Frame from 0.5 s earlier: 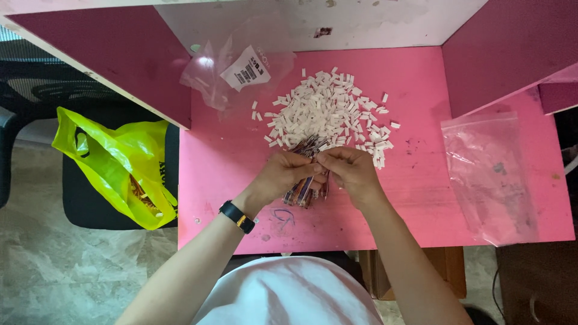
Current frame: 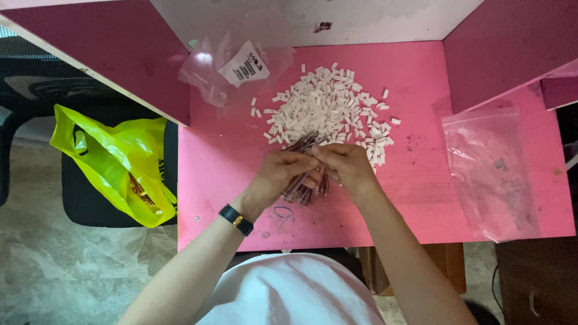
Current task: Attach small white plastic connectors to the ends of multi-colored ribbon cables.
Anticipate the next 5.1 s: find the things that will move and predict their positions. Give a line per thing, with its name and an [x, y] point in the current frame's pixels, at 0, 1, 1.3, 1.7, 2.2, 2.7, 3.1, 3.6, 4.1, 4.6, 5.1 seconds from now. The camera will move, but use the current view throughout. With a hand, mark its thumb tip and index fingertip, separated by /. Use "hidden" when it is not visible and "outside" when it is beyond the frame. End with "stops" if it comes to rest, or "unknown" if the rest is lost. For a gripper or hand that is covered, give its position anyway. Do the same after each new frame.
multi-colored ribbon cable: [297, 183] [285, 194] [285, 193] [280, 194] [275, 190] [273, 188] [273, 187] [275, 190] [279, 196] [277, 197] [284, 188]
small white plastic connector: hidden [313, 170] [314, 169] [316, 172] [317, 177] [317, 177] [316, 177] [318, 180] [318, 180] [317, 181] [315, 171]
small bunch of white plastic connectors: hidden [332, 180] [340, 187] [345, 189] [347, 189] [348, 190] [351, 192] [351, 193] [350, 195] [350, 198] hidden
left hand: [312, 163]/[316, 168] [304, 180]/[310, 178] [308, 176]/[314, 175] [306, 182]/[310, 185] [306, 183]/[308, 187] [306, 184]/[308, 186] [306, 183]/[307, 188] [308, 187]/[309, 188] [313, 192]/[311, 193] [311, 191]/[310, 190] [308, 174]/[311, 174]
right hand: [313, 151]/[313, 155] [315, 158]/[312, 165] [321, 172]/[312, 162] [326, 176]/[316, 167] [327, 180]/[317, 168] [326, 177]/[316, 163] [325, 182]/[318, 170] [327, 182]/[321, 171] [327, 182]/[320, 170] [326, 186]/[318, 173] [326, 173]/[319, 169]

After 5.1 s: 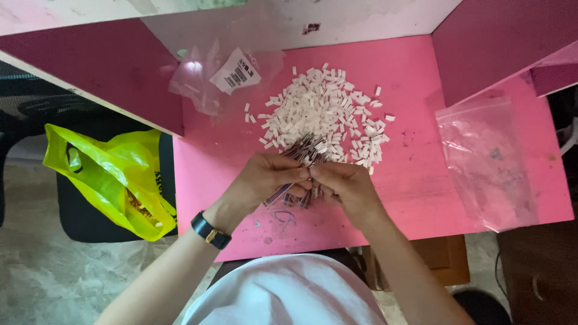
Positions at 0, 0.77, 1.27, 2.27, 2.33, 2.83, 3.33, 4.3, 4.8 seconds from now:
multi-colored ribbon cable: [280, 191] [286, 196] [275, 203] [264, 204] [263, 204] [264, 207] [264, 206] hidden hidden
small white plastic connector: [310, 172] [308, 174] [306, 176] [308, 189] [307, 189] [307, 190] [307, 195] hidden hidden
small bunch of white plastic connectors: hidden hidden [335, 199] [342, 205] [341, 205] [343, 211] [342, 212] hidden hidden
left hand: [303, 176]/[306, 175] [303, 175]/[307, 174] [299, 187]/[304, 186] [298, 199]/[299, 198] [298, 200]/[299, 197] [298, 203]/[299, 199] [298, 202]/[297, 201] [304, 166]/[291, 146] [306, 157]/[292, 141]
right hand: [320, 173]/[314, 170] [310, 163]/[309, 162] [309, 183]/[303, 164] [316, 192]/[307, 175] [316, 191]/[306, 176] [318, 193]/[308, 180] [316, 198]/[308, 184] [371, 148]/[366, 149] unknown

